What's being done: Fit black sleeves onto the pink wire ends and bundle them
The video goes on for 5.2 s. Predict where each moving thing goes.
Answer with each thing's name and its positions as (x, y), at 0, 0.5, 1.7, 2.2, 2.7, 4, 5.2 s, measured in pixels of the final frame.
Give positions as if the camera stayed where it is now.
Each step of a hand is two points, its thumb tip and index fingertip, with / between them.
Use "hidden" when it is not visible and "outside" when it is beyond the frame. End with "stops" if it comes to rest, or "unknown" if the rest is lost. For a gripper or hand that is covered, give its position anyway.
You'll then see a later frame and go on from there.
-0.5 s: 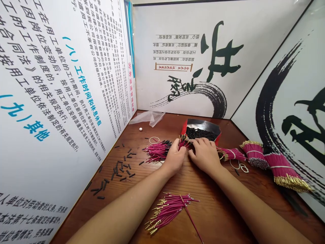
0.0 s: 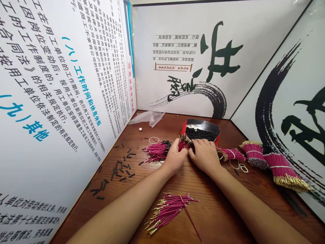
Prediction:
right hand: (191, 147)/(192, 144) (192, 141)/(189, 142) (191, 142)/(193, 139) (186, 143)/(189, 139) (188, 143)/(189, 136) (190, 144)/(187, 139) (190, 142)/(189, 141)

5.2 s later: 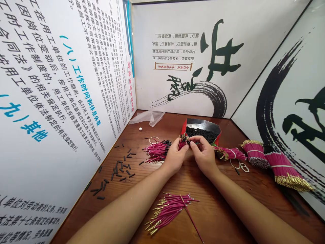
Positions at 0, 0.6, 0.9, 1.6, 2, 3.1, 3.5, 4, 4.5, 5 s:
right hand: (190, 141)/(189, 140) (192, 143)/(191, 143) (193, 143)/(192, 145) (192, 146)/(192, 141) (192, 147)/(193, 146) (191, 143)/(190, 136) (200, 142)/(195, 144) stops

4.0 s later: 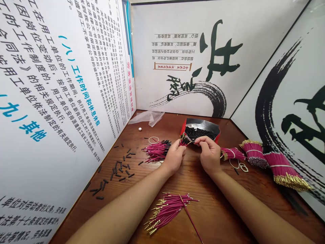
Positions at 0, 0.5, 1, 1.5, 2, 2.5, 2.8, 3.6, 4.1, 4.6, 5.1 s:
right hand: (201, 142)/(196, 144) (201, 142)/(197, 144) (201, 142)/(196, 144) (199, 142)/(193, 144) (197, 141)/(196, 140) (185, 142)/(190, 139) (185, 142)/(190, 139) (188, 145)/(186, 136) (189, 143)/(188, 141) stops

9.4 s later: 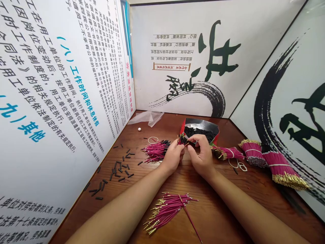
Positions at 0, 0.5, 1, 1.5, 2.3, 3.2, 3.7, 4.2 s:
right hand: (190, 145)/(189, 142) (190, 145)/(189, 142) (196, 142)/(195, 142) (193, 146)/(196, 143) (194, 141)/(194, 134) (192, 144)/(189, 138) stops

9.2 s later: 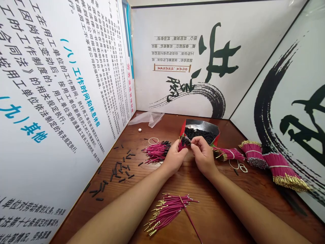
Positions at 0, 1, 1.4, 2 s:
right hand: (191, 144)/(191, 145) (193, 144)/(189, 143) (191, 148)/(186, 137) (191, 147)/(186, 141)

